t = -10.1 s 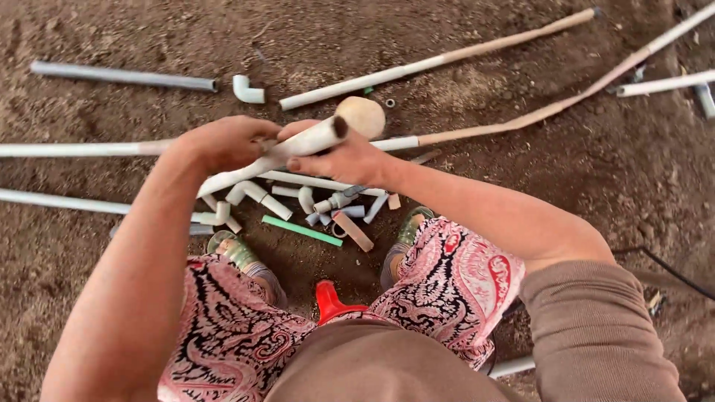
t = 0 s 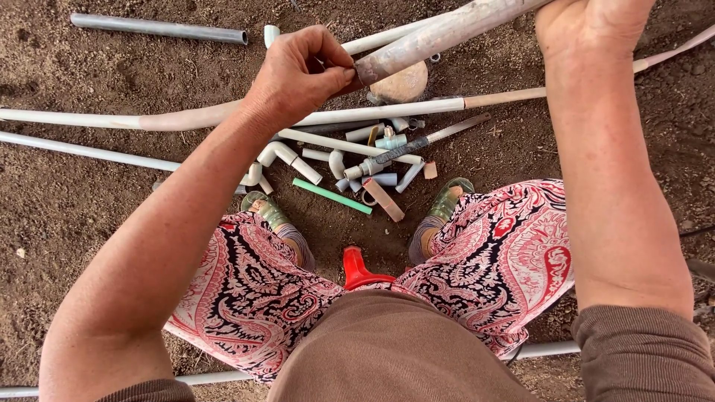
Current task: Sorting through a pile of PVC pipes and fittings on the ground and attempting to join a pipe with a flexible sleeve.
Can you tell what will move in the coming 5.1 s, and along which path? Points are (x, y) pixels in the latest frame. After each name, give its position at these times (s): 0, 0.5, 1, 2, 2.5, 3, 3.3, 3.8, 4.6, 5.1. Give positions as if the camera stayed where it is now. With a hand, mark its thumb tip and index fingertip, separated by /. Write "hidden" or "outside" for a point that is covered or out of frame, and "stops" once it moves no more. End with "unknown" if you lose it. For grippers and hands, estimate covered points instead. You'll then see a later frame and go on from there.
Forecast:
thick off-white PVC pipe: hidden hidden (465, 52) (492, 16) outside outside outside outside outside outside
short brown rolled sleeve: (344, 80) (337, 65) (337, 41) (343, 41) (323, 44) (325, 39) (327, 35) (325, 28) (318, 32) (313, 31)
left hand: (351, 72)/(345, 71) (345, 56)/(340, 49) (337, 32)/(327, 26) (351, 64)/(344, 48) (336, 59)/(321, 60) (333, 53)/(318, 51) (337, 48)/(320, 44) (336, 44)/(317, 41) (330, 52)/(321, 34) (330, 45)/(331, 36)

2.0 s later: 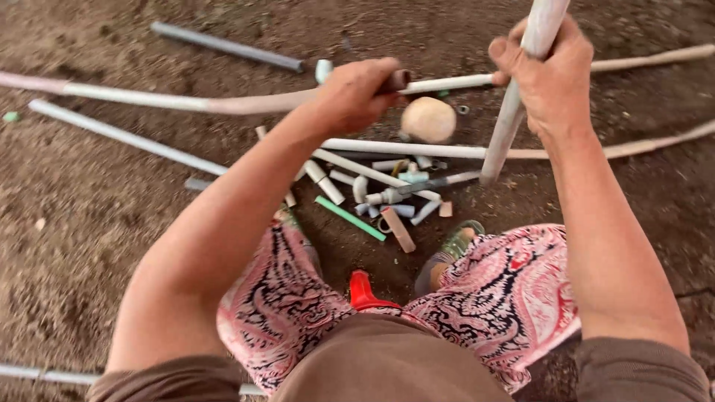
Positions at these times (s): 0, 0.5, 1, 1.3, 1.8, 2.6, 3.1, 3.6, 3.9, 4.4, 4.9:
thick off-white PVC pipe: (523, 78) (617, 63) (657, 53) (547, 33) (540, 44) (529, 49) (521, 53) (518, 57) (507, 59) (500, 59) (502, 65)
short brown rolled sleeve: (393, 82) (376, 81) (378, 78) (380, 74) (380, 69) (377, 71) (372, 70) (365, 80) (364, 85) (362, 80) (365, 94)
left hand: (396, 100)/(393, 87) (384, 95)/(372, 94) (382, 89)/(370, 86) (387, 86)/(373, 81) (387, 83)/(372, 78) (383, 88)/(379, 72) (384, 83)/(386, 76) (371, 73)/(381, 79) (372, 83)/(369, 78) (367, 75)/(366, 64) (367, 85)/(366, 82)
right hand: (488, 38)/(512, 40) outside/(653, 11) (633, 3)/(612, 11) (602, 3)/(588, 14) (580, 18)/(574, 19) (562, 26)/(555, 28) (562, 30)/(560, 25) (546, 37)/(543, 36) (545, 38)/(553, 29) (536, 38)/(551, 31) (536, 46)/(547, 39)

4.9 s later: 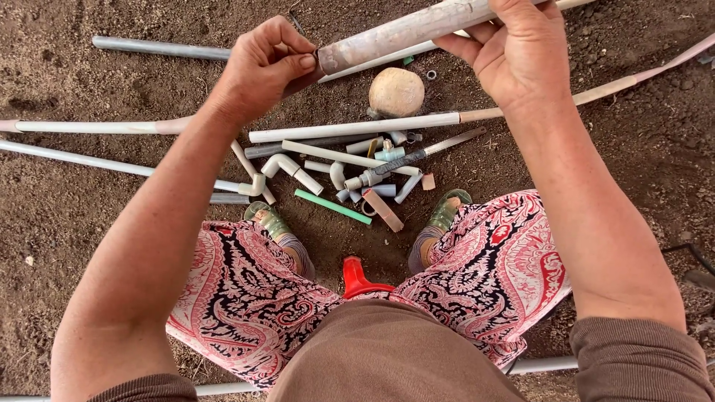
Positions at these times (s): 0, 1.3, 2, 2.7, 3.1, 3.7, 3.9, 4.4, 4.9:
thick off-white PVC pipe: (452, 16) (439, 27) (449, 24) (438, 24) (431, 25) (420, 23) (410, 25) (402, 23) (405, 26)
short brown rolled sleeve: (306, 71) (311, 86) (321, 75) (327, 77) (311, 53) (305, 46) (300, 45) (289, 45) (292, 51)
left hand: (308, 60)/(303, 57) (312, 85)/(308, 72) (319, 60)/(313, 77) (330, 83)/(327, 61) (310, 59)/(312, 46) (301, 45)/(306, 43) (296, 43)/(301, 45) (295, 35)/(291, 30) (300, 46)/(295, 44)

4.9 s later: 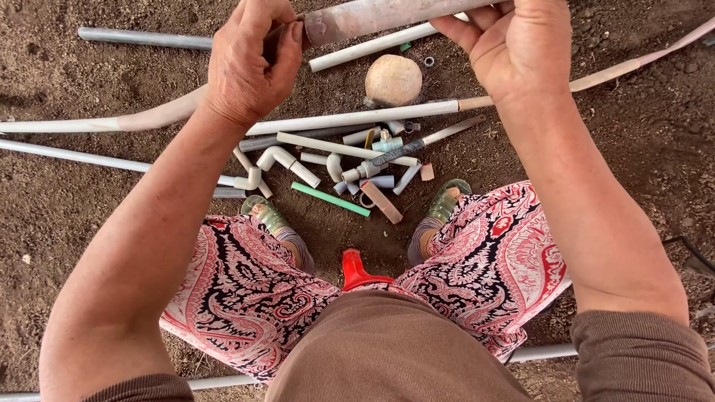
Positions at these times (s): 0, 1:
left hand: (292, 31)/(287, 28) (317, 46)/(302, 28)

